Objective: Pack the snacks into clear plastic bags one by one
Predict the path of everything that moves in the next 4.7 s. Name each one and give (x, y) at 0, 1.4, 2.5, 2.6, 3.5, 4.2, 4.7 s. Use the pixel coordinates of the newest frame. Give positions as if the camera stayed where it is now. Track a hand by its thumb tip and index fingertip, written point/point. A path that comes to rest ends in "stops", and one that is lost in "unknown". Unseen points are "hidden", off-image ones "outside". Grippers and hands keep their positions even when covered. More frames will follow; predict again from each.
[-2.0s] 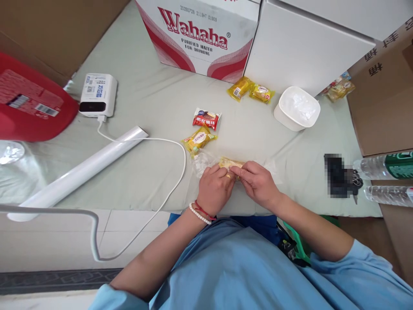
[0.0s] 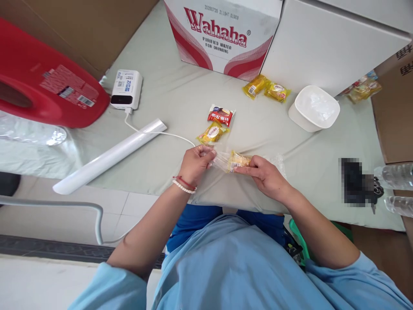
yellow snack packet: (240, 161) (248, 164) (249, 163) (249, 164) (247, 161) (244, 162) (262, 172)
clear plastic bag: (234, 161) (248, 161) (263, 166) (264, 167) (250, 161) (246, 161) (262, 170)
left hand: (219, 155)/(214, 153) (245, 170)/(246, 170) (249, 168)/(248, 166) (248, 168)/(250, 164) (254, 175)/(255, 172) (244, 164)/(236, 156) (263, 194)/(271, 191)
right hand: (245, 171)/(234, 171) (253, 152)/(251, 148) (282, 171)/(286, 161) (290, 172)/(291, 166) (262, 160)/(262, 164) (255, 169)/(249, 166) (276, 179)/(266, 173)

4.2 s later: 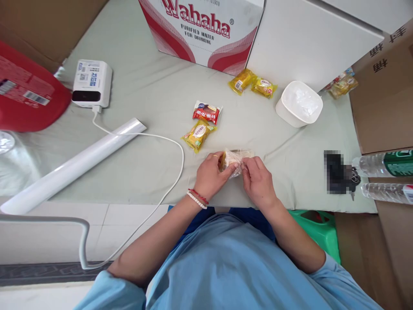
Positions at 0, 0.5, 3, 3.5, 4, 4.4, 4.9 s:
yellow snack packet: (234, 161) (252, 170) hidden hidden hidden hidden hidden
clear plastic bag: (236, 160) (252, 169) hidden hidden hidden hidden hidden
left hand: (234, 163)/(225, 155) (254, 193)/(262, 189) unknown
right hand: (246, 168)/(239, 165) (266, 177)/(256, 171) unknown

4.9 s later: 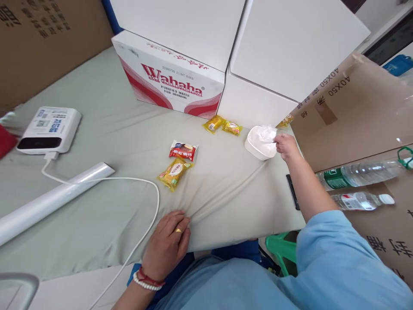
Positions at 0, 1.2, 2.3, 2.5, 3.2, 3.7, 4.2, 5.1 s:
clear plastic bag: (265, 134) (222, 177) (215, 166) (217, 173) (222, 173) (216, 168) (216, 174) (229, 183)
left hand: (185, 225)/(191, 221) (217, 181)/(216, 176) (214, 172)/(211, 176) (215, 173)/(211, 178) (208, 173)/(202, 175) (207, 170)/(209, 180) (213, 175)/(209, 176) (204, 179)/(201, 179)
right hand: (271, 139)/(276, 141) (271, 147)/(271, 148) (230, 166)/(231, 164) (223, 173)/(224, 165) (237, 162)/(238, 166) (229, 175)/(225, 177) (217, 186)/(216, 168) (254, 176)/(256, 176)

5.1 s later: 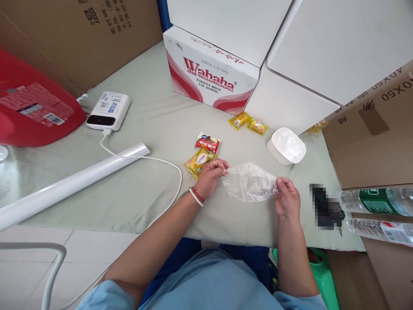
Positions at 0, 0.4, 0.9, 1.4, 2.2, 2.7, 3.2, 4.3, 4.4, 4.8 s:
clear plastic bag: (250, 182) (246, 185) (247, 193) (259, 195) (238, 185) (252, 178) (252, 192) (238, 199) (240, 205) (238, 198)
left hand: (226, 173)/(223, 172) (223, 164)/(217, 161) (234, 176)/(229, 165) (227, 174)/(228, 173) (225, 162)/(221, 167) (218, 158)/(215, 162) (217, 153)/(217, 157) (216, 184)/(203, 159) (217, 181)/(206, 155) (221, 170)/(215, 148)
right hand: (277, 179)/(278, 180) (276, 190)/(275, 191) (275, 197)/(275, 197) (323, 186)/(321, 188) (255, 179)/(251, 166) (271, 208)/(265, 206) (260, 225)/(255, 223) (247, 244)/(241, 236) (262, 237)/(252, 221) (257, 180)/(257, 179)

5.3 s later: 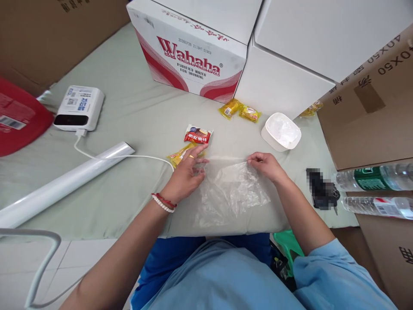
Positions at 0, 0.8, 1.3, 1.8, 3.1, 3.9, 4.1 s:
clear plastic bag: (230, 189) (237, 175) (234, 176) (235, 178) (252, 159) stops
white paper cup with teal pattern: hidden hidden hidden (108, 51) (78, 64) (249, 117) (236, 150)
wad of clear plastic bags: hidden hidden hidden (104, 41) (72, 53) (248, 113) (235, 148)
left hand: (206, 172)/(207, 145) (219, 204)/(228, 191) (227, 166)/(227, 154) (223, 164)/(221, 152) (108, 94)/(90, 73) (231, 136)/(234, 138) (228, 164)/(229, 172)
right hand: (248, 161)/(248, 161) (258, 144)/(259, 144) (244, 190)/(246, 172) (268, 208)/(265, 195) (268, 187)/(264, 182) (203, 178)/(200, 164) (214, 199)/(208, 188)

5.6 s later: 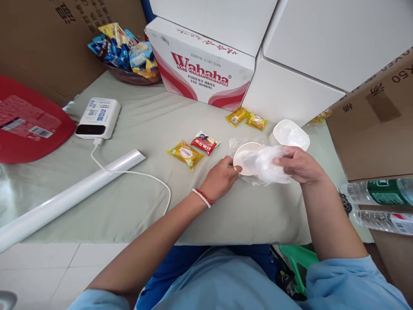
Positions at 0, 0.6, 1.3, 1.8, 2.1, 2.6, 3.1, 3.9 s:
white paper cup with teal pattern: (248, 159) (252, 162) (292, 162) hidden hidden hidden hidden hidden
wad of clear plastic bags: (270, 165) (283, 148) (294, 135) stops
reddish basket of snacks: (128, 59) (128, 59) (128, 59) (128, 59) (128, 59) (128, 59) (120, 64) (242, 109)
left hand: (238, 173)/(241, 173) (239, 175)/(244, 158) (225, 183)/(228, 181) (225, 183)/(229, 179) (224, 180)/(228, 180) (153, 93)/(152, 90) (151, 93)/(145, 94) (209, 104)/(201, 109)

